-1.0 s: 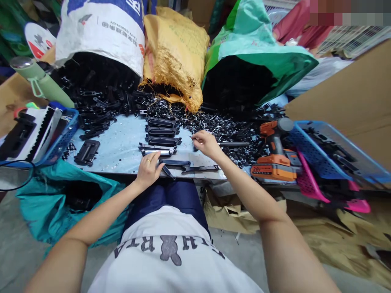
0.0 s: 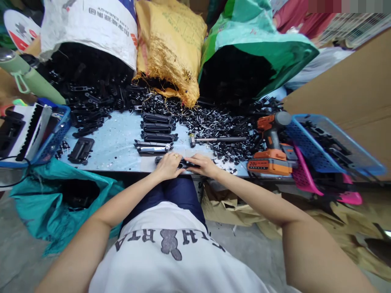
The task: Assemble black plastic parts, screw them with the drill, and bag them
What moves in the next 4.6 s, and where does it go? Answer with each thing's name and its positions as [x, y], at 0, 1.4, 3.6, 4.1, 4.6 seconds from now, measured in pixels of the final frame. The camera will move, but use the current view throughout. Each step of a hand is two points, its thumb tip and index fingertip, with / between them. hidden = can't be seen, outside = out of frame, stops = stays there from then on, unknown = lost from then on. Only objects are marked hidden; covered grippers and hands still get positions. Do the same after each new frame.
orange cordless drill: [273, 134] [273, 134] [277, 139] [182, 99] hidden
stack of black plastic assemblies: [156, 133] [156, 133] [151, 144] stops
thin black plastic strip: [190, 166] [180, 172] hidden hidden hidden
left hand: [185, 172]/[182, 161] [170, 175]/[165, 169] [169, 131]/[160, 120] [176, 135]/[166, 122] [176, 135]/[165, 122]
right hand: [191, 171]/[185, 160] [178, 180]/[178, 162] [259, 133]/[265, 138] [179, 111]/[182, 107] unknown

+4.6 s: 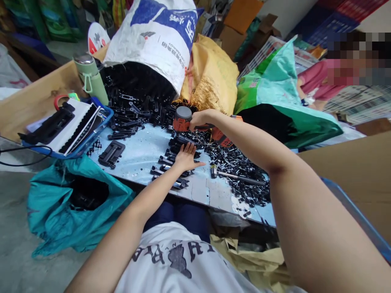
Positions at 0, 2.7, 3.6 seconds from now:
left hand: [205, 164]/[194, 147] [190, 155]/[186, 143] [194, 176]/[187, 159]

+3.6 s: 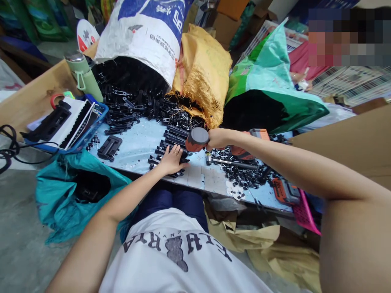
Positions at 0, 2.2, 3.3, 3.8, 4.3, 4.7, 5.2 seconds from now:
orange cordless drill: [214, 141] [285, 175] stops
stack of black plastic assemblies: [172, 148] [178, 149] [161, 179] [117, 199] [97, 195] [84, 192] [84, 192]
left hand: [188, 163]/[182, 149] [156, 169]/[153, 165] [153, 186]/[152, 183] [97, 203]/[109, 195] unknown
right hand: [207, 151]/[210, 148] [283, 165]/[303, 166] [166, 170]/[164, 157] [104, 198]/[114, 174] [125, 190]/[126, 179] [149, 185]/[147, 181] [182, 187]/[177, 181]

